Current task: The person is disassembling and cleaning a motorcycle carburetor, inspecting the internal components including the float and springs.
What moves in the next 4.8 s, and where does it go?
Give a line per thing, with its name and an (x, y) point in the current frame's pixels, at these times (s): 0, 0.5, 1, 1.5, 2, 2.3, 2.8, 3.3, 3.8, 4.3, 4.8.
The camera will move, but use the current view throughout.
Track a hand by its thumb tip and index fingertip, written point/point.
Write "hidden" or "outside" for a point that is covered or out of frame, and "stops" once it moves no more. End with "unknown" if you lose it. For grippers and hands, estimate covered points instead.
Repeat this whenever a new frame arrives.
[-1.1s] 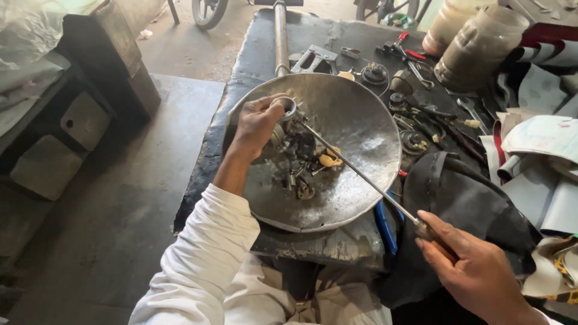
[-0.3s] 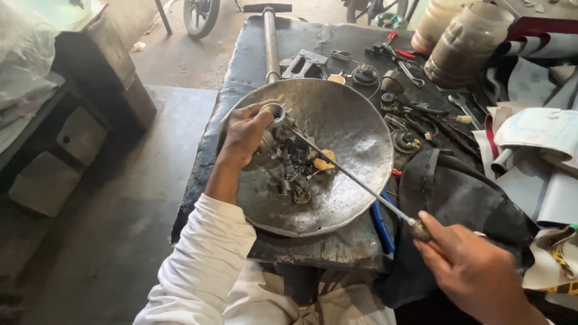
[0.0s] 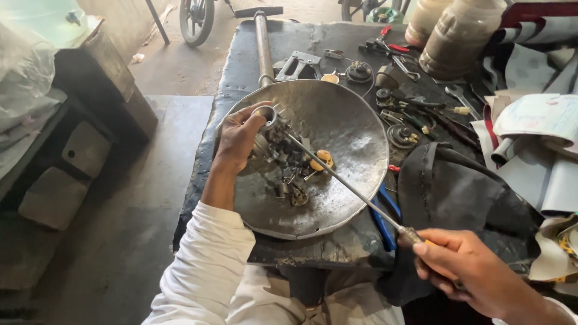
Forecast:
metal carburetor body: (265, 135) (263, 132) (266, 134) (267, 137) (267, 138) (269, 134) (264, 132) (260, 122) stops
long orange-handled screwdriver: (375, 209) (374, 199) (401, 172) (404, 164) (405, 159) (406, 158) (399, 165) (392, 102) (398, 107) (405, 105) (409, 110)
left hand: (263, 117)/(271, 105) (261, 117)/(269, 105) (261, 114)/(267, 115) (269, 117)/(270, 121) (267, 116)/(270, 120) (272, 125)/(271, 119) (269, 126)/(266, 113) (263, 117)/(258, 100) (267, 115)/(262, 98) (269, 118)/(262, 102) (262, 115)/(256, 99)
right hand: (422, 250)/(409, 238) (435, 236)/(433, 214) (465, 207)/(475, 187) (481, 188)/(495, 160) (482, 181)/(493, 154) (483, 178)/(489, 154) (483, 179)/(470, 174) (418, 93)/(413, 95) (380, 97)/(375, 96) (378, 100)/(375, 102) (368, 105)/(363, 109)

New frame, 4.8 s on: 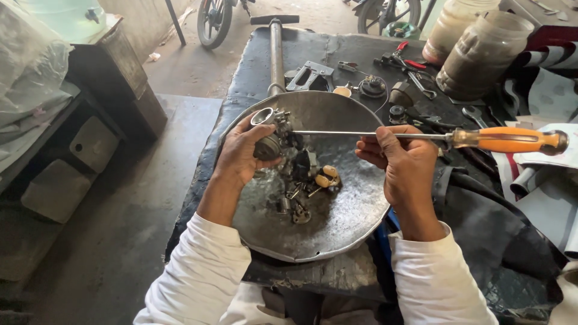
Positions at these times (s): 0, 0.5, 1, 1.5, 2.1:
right hand: (384, 127)/(378, 131) (388, 127)/(384, 131) (387, 127)/(384, 130) (390, 126)/(389, 120) (392, 124)/(388, 128)

